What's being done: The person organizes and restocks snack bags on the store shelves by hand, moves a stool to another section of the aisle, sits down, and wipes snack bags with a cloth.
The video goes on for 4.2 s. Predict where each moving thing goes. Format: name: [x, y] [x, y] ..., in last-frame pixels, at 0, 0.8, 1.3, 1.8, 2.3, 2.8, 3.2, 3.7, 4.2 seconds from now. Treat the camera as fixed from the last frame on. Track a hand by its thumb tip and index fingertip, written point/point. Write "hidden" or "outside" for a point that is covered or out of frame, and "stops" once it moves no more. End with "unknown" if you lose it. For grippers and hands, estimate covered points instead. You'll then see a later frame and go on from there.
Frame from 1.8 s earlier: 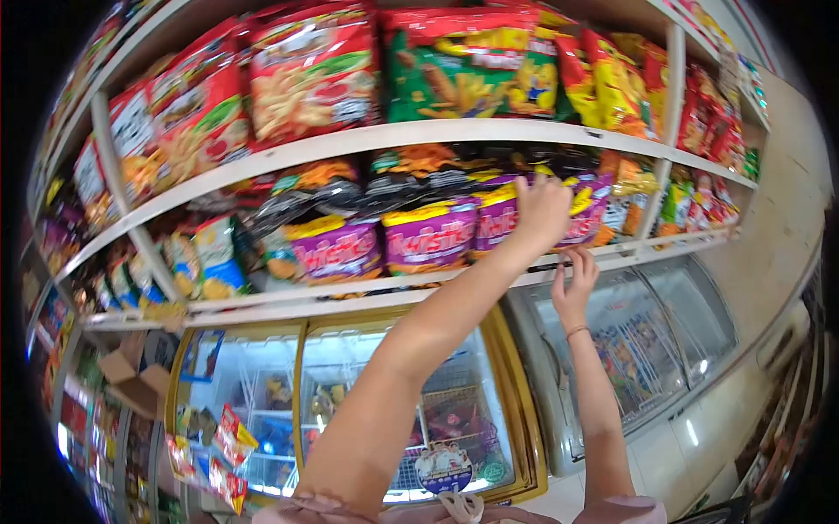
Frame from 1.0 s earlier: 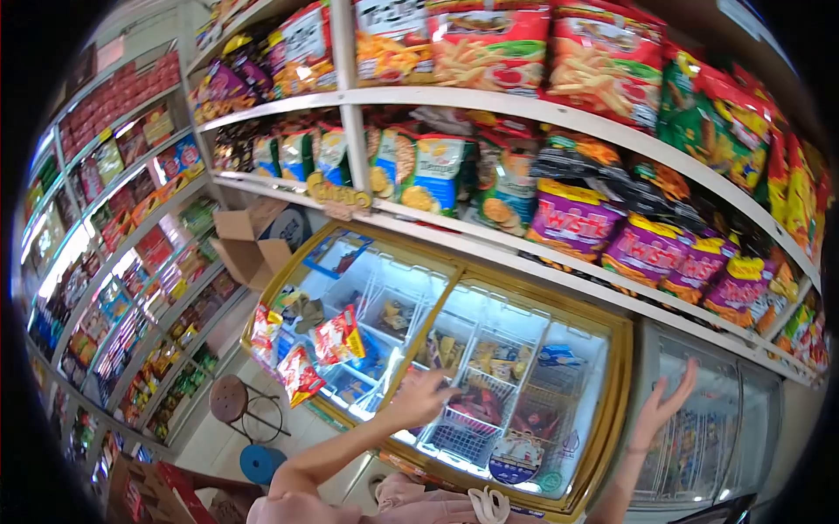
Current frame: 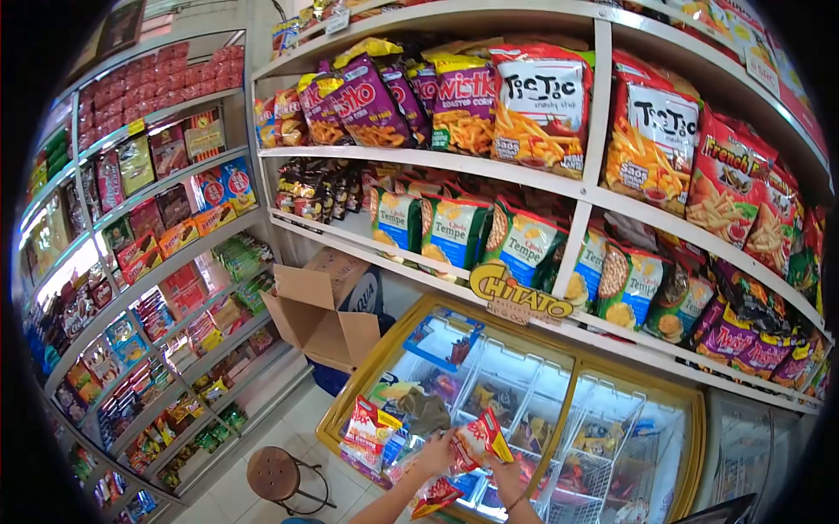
red and white Spix Mi Goreng snack bag: [477, 443] [485, 470] [380, 430] [306, 381] [347, 393] [314, 281] [326, 242] [359, 191] [368, 192]
left hand: [455, 452]/[455, 427] [475, 465]/[472, 456] [363, 417]/[366, 414] [291, 361]/[307, 369] [331, 380]/[334, 370] [291, 322]/[293, 301] [338, 416]/[354, 402] [339, 398]/[352, 388] [321, 391]/[332, 380]
right hand: [486, 455]/[500, 448] [499, 478]/[507, 461] [385, 450]/[396, 431] [358, 410]/[356, 407] [340, 410]/[361, 397] [307, 297]/[321, 266] [316, 254]/[333, 241] [358, 188]/[374, 190] [367, 197]/[394, 192]

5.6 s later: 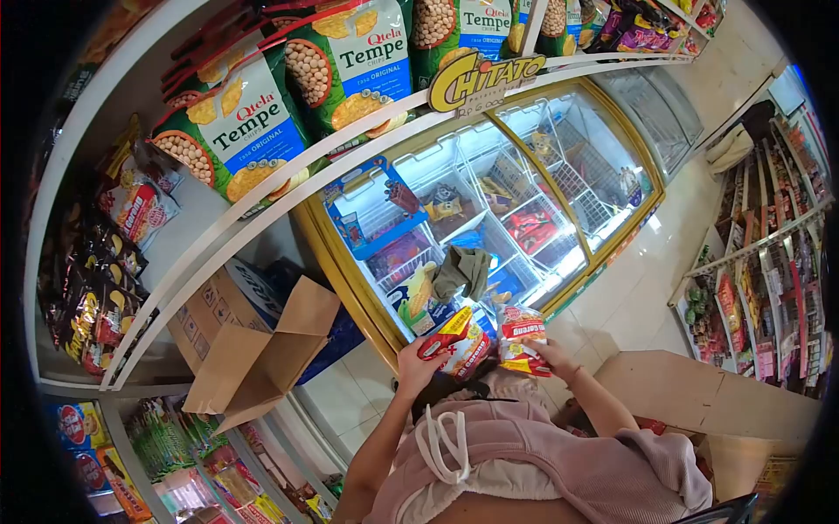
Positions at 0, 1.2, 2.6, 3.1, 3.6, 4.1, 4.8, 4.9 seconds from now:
red and white Spix Mi Goreng snack bag: [456, 346] [132, 225] [122, 239] [122, 239] [122, 239] hidden hidden hidden
red and white Spix Mi Goreng snack bag: [523, 341] [419, 364] [383, 374] [246, 375] [166, 348] [136, 231] [135, 245] [135, 244]
left hand: [449, 354]/[435, 341] [151, 228]/[149, 187] outside [238, 399]/[214, 347] [180, 423]/[154, 382] [272, 416]/[270, 401] [263, 403]/[254, 392] [271, 403]/[263, 391]
right hand: [525, 340]/[529, 342] [425, 370]/[420, 356] [384, 390]/[368, 356] [247, 374]/[186, 334] [167, 399]/[150, 343] [128, 260]/[128, 225] [126, 273]/[128, 241] [127, 273]/[127, 244]

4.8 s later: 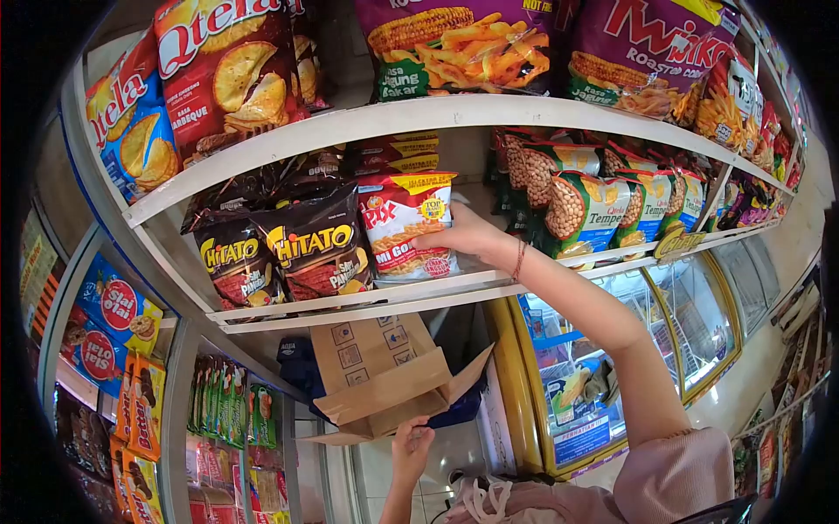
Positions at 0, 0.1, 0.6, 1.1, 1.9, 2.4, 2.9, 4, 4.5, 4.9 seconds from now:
olive green cloth: [599, 384] [599, 384] [599, 384] [599, 384] [599, 384] [599, 384] hidden [620, 380] [649, 387] [694, 360]
left hand: [434, 432]/[426, 420] [437, 435]/[431, 422] [435, 429]/[431, 417] [444, 426]/[439, 412] [436, 446]/[431, 432] [443, 444]/[443, 431] [482, 439]/[483, 425] [618, 395]/[613, 379] [642, 398]/[641, 382] [738, 253]/[744, 239]
right hand: [415, 245]/[412, 219] [411, 246]/[406, 221] [408, 240]/[405, 215] [406, 226]/[437, 178] [417, 277]/[375, 254] [415, 272]/[367, 243] [566, 398]/[549, 371] [707, 388]/[702, 380] [701, 392]/[695, 382] [727, 353]/[723, 343]

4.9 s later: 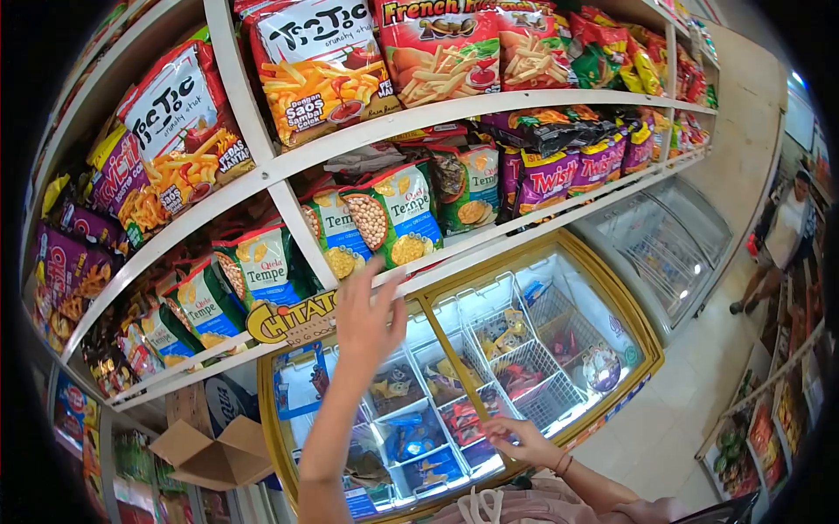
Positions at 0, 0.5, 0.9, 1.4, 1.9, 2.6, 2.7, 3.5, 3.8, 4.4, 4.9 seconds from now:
red and white Spix Mi Goreng snack bag: hidden hidden [367, 154] [397, 208] [456, 339] [440, 377] [439, 376] [487, 394] [493, 404] [490, 401] [481, 391]
red and white Spix Mi Goreng snack bag: [433, 134] [433, 134] [433, 134] [433, 134] [433, 134] [433, 134] [433, 134] [433, 134] [430, 137] [425, 147] [384, 341]
left hand: [396, 301]/[399, 273] [363, 156]/[360, 134] [352, 155]/[340, 143] [391, 258]/[393, 256] [454, 412]/[442, 398] [411, 358]/[404, 353] [418, 361]/[410, 354] [424, 146]/[433, 127] [428, 130]/[429, 116] [400, 170]/[398, 165] [397, 254]/[380, 243]
right hand: [492, 443]/[484, 426] [519, 418]/[510, 403] [521, 413]/[512, 397] [492, 389]/[472, 373] [465, 347]/[461, 317] [456, 374]/[445, 350] [455, 393]/[447, 354] [497, 394]/[486, 391] [503, 403]/[492, 405] [499, 400]/[488, 398] [491, 391]/[485, 384]

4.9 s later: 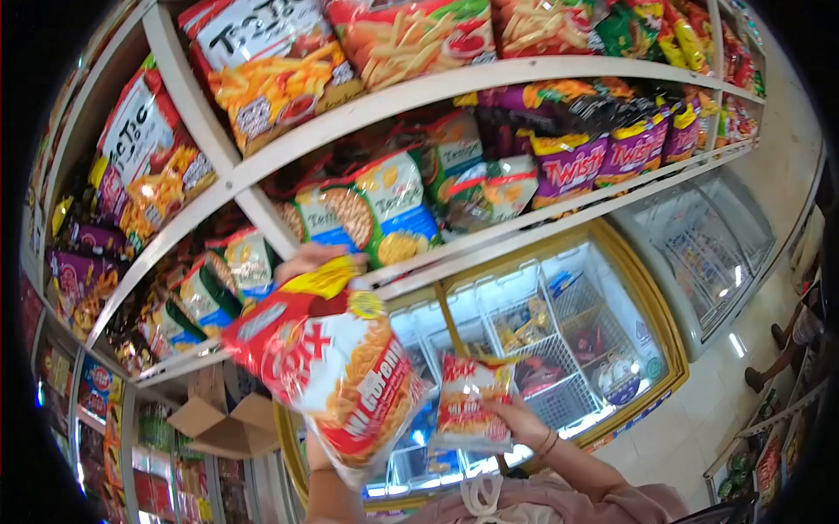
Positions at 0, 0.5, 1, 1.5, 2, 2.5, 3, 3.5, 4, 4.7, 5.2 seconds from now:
red and white Spix Mi Goreng snack bag: [473, 402] [451, 408] [417, 495] [368, 456] [203, 443] [135, 330] [148, 342] [138, 347] stops
red and white Spix Mi Goreng snack bag: [336, 367] [409, 406] [435, 486] [301, 484] [204, 496] [205, 500] [205, 476] [213, 470] [193, 465] [154, 406] [141, 341]
left hand: [343, 278]/[325, 265] [433, 350]/[433, 342] [403, 437]/[403, 419] [304, 516]/[267, 466] [206, 507]/[186, 495] [207, 507]/[192, 501] [207, 483]/[192, 477] [216, 479]/[200, 470] [195, 474]/[181, 470] [143, 430]/[127, 407] [142, 355]/[126, 343]
right hand: [482, 405]/[480, 393] [455, 404]/[459, 351] [448, 462]/[431, 452] [366, 482]/[382, 454] [211, 443]/[212, 428] [130, 330]/[132, 314] [145, 341]/[150, 325] [152, 365]/[139, 358] [151, 408]/[135, 391] [162, 429]/[156, 403] [179, 419]/[165, 397]

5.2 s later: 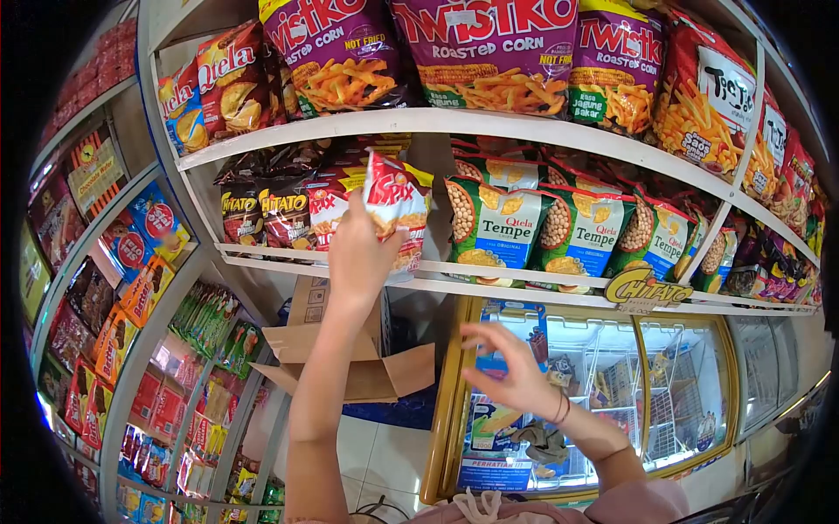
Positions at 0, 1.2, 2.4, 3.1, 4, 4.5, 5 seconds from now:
red and white Spix Mi Goreng snack bag: [330, 214] [330, 214] [330, 214] [330, 214] [330, 214] [355, 215] [423, 180]
red and white Spix Mi Goreng snack bag: [396, 210] [435, 184] hidden hidden [438, 163] [438, 163] hidden
left hand: [398, 233]/[363, 194] [436, 148]/[433, 129] unknown
right hand: [469, 371]/[464, 328] [507, 457]/[508, 437] [483, 442]/[484, 426] [477, 443]/[478, 427] [482, 460]/[480, 443] [483, 465]/[481, 446] [490, 457]/[486, 455]

